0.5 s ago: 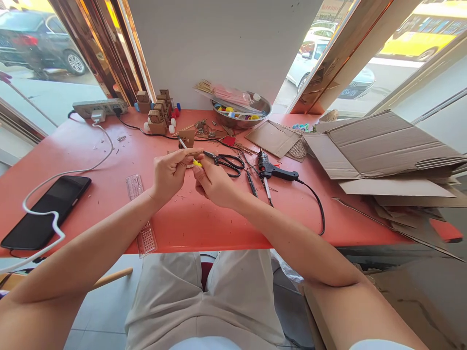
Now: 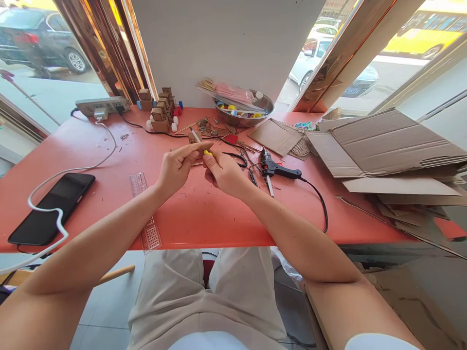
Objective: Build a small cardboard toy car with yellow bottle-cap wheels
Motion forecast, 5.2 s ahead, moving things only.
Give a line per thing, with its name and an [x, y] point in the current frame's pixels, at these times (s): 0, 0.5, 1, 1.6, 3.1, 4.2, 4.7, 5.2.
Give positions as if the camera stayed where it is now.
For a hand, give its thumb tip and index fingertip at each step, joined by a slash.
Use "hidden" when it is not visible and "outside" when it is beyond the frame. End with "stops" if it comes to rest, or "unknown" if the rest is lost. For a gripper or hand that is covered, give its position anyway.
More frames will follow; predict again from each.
yellow and black screwdriver: [205, 152] [201, 157] [204, 159] [225, 143] [217, 149] [219, 177] [237, 137] [223, 126]
small cardboard car body: [202, 149] [200, 153] [200, 155] [194, 153] [195, 153] [193, 152] [199, 149] [210, 164]
left hand: [202, 149]/[210, 145] [199, 148]/[207, 153] [197, 155]/[209, 156] [188, 139]/[185, 143] [197, 155]/[193, 143] [197, 158]/[192, 142] [194, 165]/[196, 153] [201, 179]/[209, 171]
right hand: [191, 152]/[202, 164] [190, 157]/[197, 170] [186, 155]/[194, 169] [198, 155]/[213, 151] [194, 161]/[208, 147] [236, 185]/[221, 185] [246, 155]/[234, 153] [229, 137]/[220, 133]

